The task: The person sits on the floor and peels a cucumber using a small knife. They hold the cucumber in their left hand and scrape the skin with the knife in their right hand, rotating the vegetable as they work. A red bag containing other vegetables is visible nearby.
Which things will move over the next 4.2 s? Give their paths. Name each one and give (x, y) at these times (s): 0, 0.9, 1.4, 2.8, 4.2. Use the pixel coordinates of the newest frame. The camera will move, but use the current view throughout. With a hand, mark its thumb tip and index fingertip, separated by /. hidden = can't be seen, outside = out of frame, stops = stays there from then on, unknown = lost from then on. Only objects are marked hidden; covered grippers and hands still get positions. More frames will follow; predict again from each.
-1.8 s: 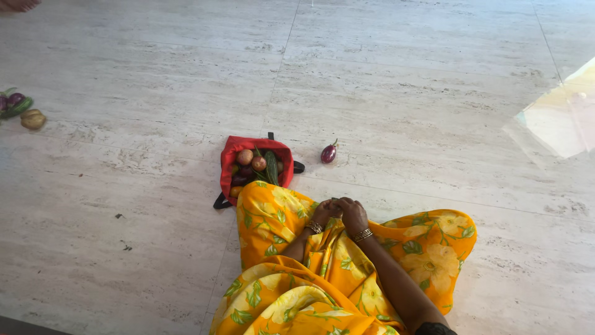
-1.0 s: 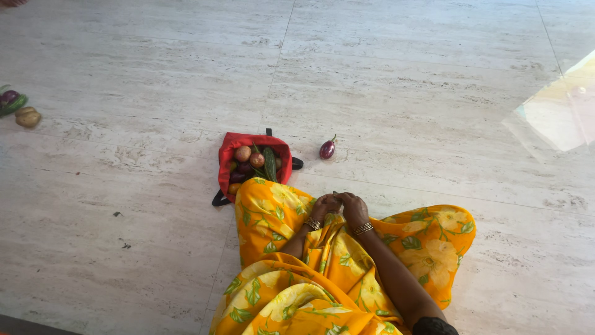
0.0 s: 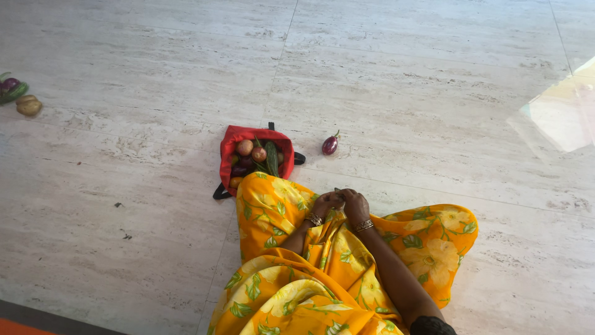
left hand: (344, 198)/(344, 194) (344, 197)/(338, 187) (345, 196)/(344, 189) (343, 194)/(344, 194) (339, 187)/(341, 192)

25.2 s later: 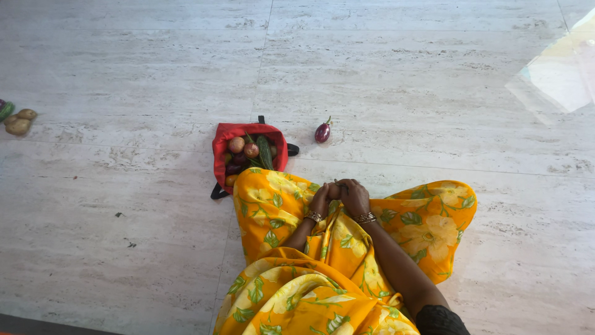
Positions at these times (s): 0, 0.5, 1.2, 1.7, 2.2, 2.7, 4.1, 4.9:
left hand: (325, 180)/(337, 179) (316, 174)/(331, 181) (326, 177)/(337, 188) (329, 179)/(330, 183) (327, 181)/(334, 187) (320, 178)/(333, 182) (317, 174)/(326, 189) (325, 180)/(334, 189)
right hand: (343, 187)/(339, 183) (337, 196)/(332, 193) (342, 190)/(340, 187) (335, 198)/(333, 194) (336, 197)/(334, 193) (339, 194)/(339, 191) (336, 200)/(335, 196) (337, 195)/(335, 192)

